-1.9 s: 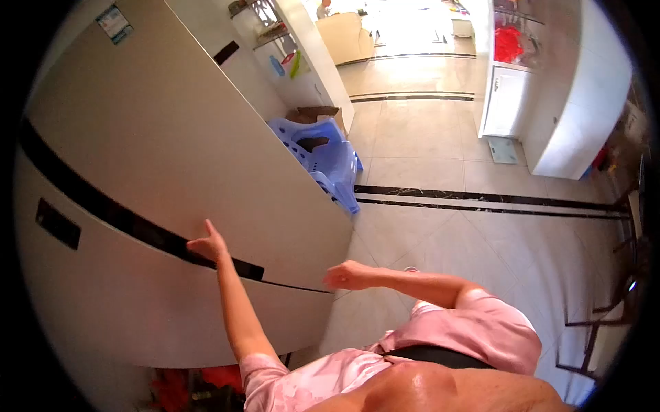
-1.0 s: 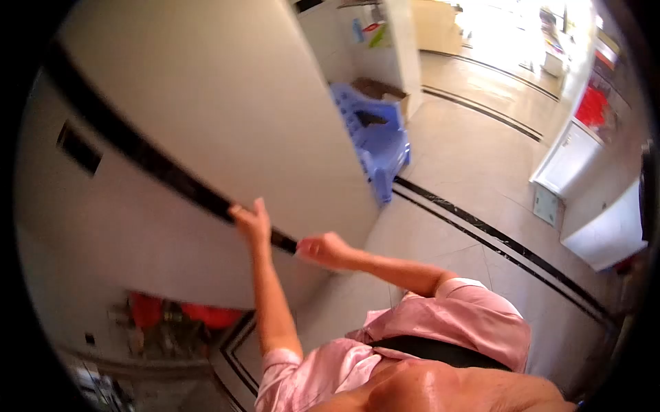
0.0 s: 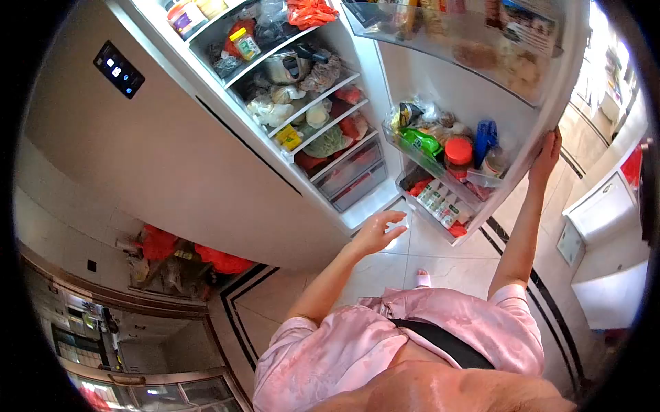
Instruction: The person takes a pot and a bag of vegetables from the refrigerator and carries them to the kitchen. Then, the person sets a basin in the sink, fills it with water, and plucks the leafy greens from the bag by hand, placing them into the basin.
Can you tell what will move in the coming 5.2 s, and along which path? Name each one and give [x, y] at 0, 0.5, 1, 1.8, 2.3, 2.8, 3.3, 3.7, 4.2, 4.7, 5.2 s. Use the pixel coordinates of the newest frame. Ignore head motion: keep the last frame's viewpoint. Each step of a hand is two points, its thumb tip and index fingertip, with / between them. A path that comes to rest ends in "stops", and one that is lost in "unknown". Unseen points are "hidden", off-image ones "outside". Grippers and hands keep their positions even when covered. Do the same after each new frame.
refrigerator door with storage bins: [469, 108] [459, 84] stops
steel pressure cooker with black handles: [288, 67] [288, 67] [288, 67] [288, 67] [288, 67] [288, 67] [284, 65] [281, 61] [284, 65] [297, 75] [322, 117]
left hand: [403, 229]/[403, 216] [373, 183]/[373, 176] [325, 159]/[327, 154] [318, 134]/[319, 130] [314, 131]/[314, 126] [304, 124]/[306, 122] [285, 54]/[296, 57] [286, 58]/[288, 60] [293, 68]/[293, 71] [301, 100]/[299, 105] [330, 155]/[327, 163]
right hand: [552, 134]/[555, 124] [493, 118]/[509, 104] [316, 119]/[314, 106] [298, 93]/[298, 92] [300, 89]/[301, 90] [313, 59]/[309, 69] [311, 49]/[309, 53] [304, 47]/[302, 50] [315, 55]/[310, 58] [337, 79]/[327, 87] [365, 123]/[363, 130]

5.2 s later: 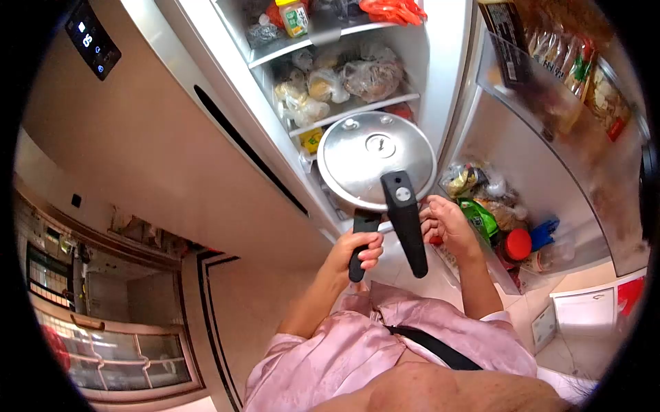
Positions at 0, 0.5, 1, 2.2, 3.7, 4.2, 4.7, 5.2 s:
steel pressure cooker with black handles: [375, 163] [298, 287] [207, 339] [139, 283] [93, 257] [96, 253] stops
left hand: [374, 234]/[367, 242] [318, 341]/[320, 350] [229, 371]/[232, 373] [139, 296]/[140, 298] [91, 264]/[91, 265] [93, 260]/[94, 261] [96, 258]/[98, 259] [97, 263]/[103, 262]
right hand: [430, 204]/[423, 205] [338, 293]/[344, 300] [230, 337]/[237, 340] [142, 283]/[149, 285] [90, 257]/[93, 258] [93, 252]/[96, 253] [99, 265]/[103, 267] [102, 262]/[105, 264]

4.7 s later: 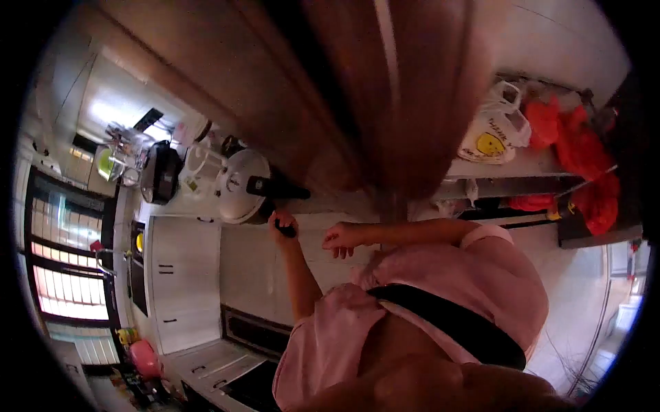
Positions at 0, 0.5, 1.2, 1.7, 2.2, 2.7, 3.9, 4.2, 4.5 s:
left hand: [269, 213]/[273, 215] [281, 232]/[294, 223] [374, 281]/[382, 270] [504, 288]/[504, 296] [582, 298]/[577, 302] [609, 265]/[605, 267] [628, 247]/[625, 249] [632, 245]/[629, 246] [633, 245]/[630, 246]
right hand: [323, 246]/[328, 249] [400, 251]/[397, 253] [500, 271]/[495, 276] [568, 304]/[561, 305] [599, 331]/[596, 329] unknown

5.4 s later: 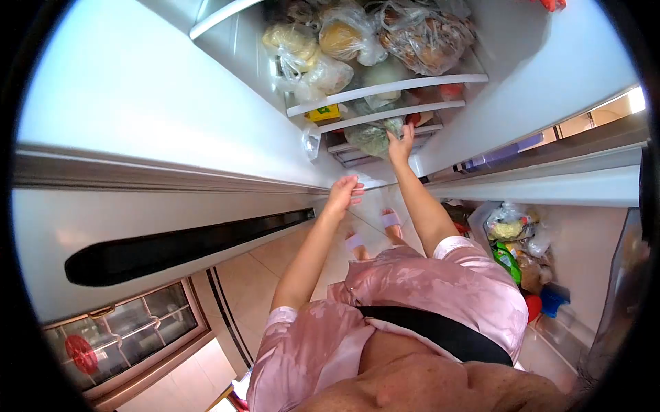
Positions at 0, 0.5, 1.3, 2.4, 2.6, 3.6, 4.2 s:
clear bag of leafy greens: [371, 135] [386, 169] [389, 244] [303, 343] [249, 362] [183, 299] [168, 254]
left hand: [357, 178]/[359, 179] [358, 185]/[343, 175] [371, 255]/[358, 239] [268, 343]/[274, 335] [222, 364]/[227, 357] [151, 294]/[160, 288] [167, 261]/[171, 262]
right hand: [389, 130]/[400, 119] [414, 173]/[417, 164] [412, 241]/[416, 226] [325, 351]/[322, 319] [266, 359]/[251, 334] [167, 278]/[173, 274] [150, 239]/[154, 230]

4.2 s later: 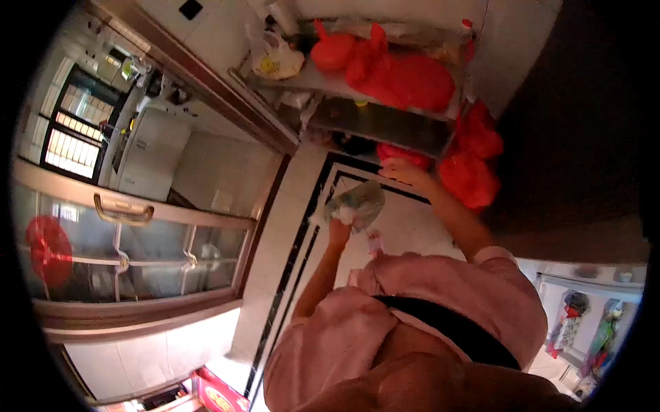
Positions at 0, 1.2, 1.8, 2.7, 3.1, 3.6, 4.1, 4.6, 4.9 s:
clear bag of leafy greens: [356, 204] [310, 247] [313, 242] [400, 262] [451, 280] [494, 279] [501, 295] [500, 303] [496, 309]
red plastic bag with long contents: [371, 67] [363, 62] [347, 82] [508, 386] [545, 380] [569, 311] [602, 240] hidden hidden
left hand: [347, 213]/[344, 216] [294, 256]/[295, 261] [299, 244]/[296, 244] [396, 256]/[393, 251] [445, 269]/[442, 264] [504, 265]/[499, 261] [507, 288]/[501, 286] [503, 300]/[498, 299] [500, 309]/[496, 307]
right hand: [378, 171]/[380, 163] [339, 67]/[368, 60] [363, 96]/[355, 87] [500, 384]/[508, 361] [542, 386]/[551, 364] [559, 312]/[567, 305] [591, 250]/[597, 236] unknown

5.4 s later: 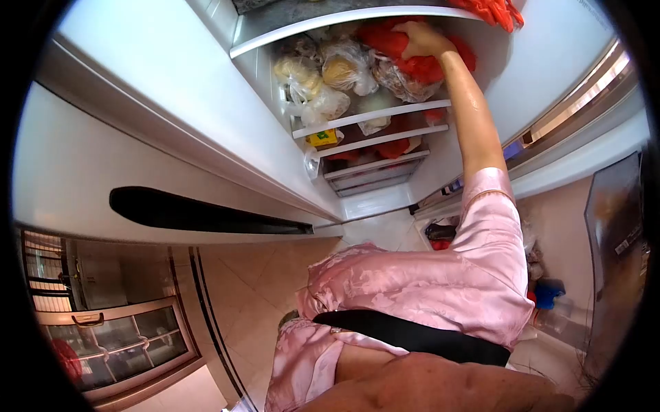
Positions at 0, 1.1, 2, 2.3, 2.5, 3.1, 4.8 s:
clear bag of leafy greens: [289, 318] [368, 240] [386, 164] [388, 158] [388, 160] [385, 178] hidden
red plastic bag with long contents: [415, 49] [383, 65] stops
clear bag with a dark green vegetable: hidden hidden [416, 30] [357, 49] [343, 43] hidden hidden
left hand: [294, 310]/[295, 309] [362, 256]/[359, 252] [399, 137]/[393, 139] [391, 130]/[388, 130] [391, 129]/[388, 130] [386, 158]/[383, 160] unknown
right hand: [402, 53]/[396, 28] [378, 1]/outside [437, 7]/[431, 2] [368, 40]/[371, 37] [356, 47]/[361, 42] [351, 19]/[359, 4] unknown

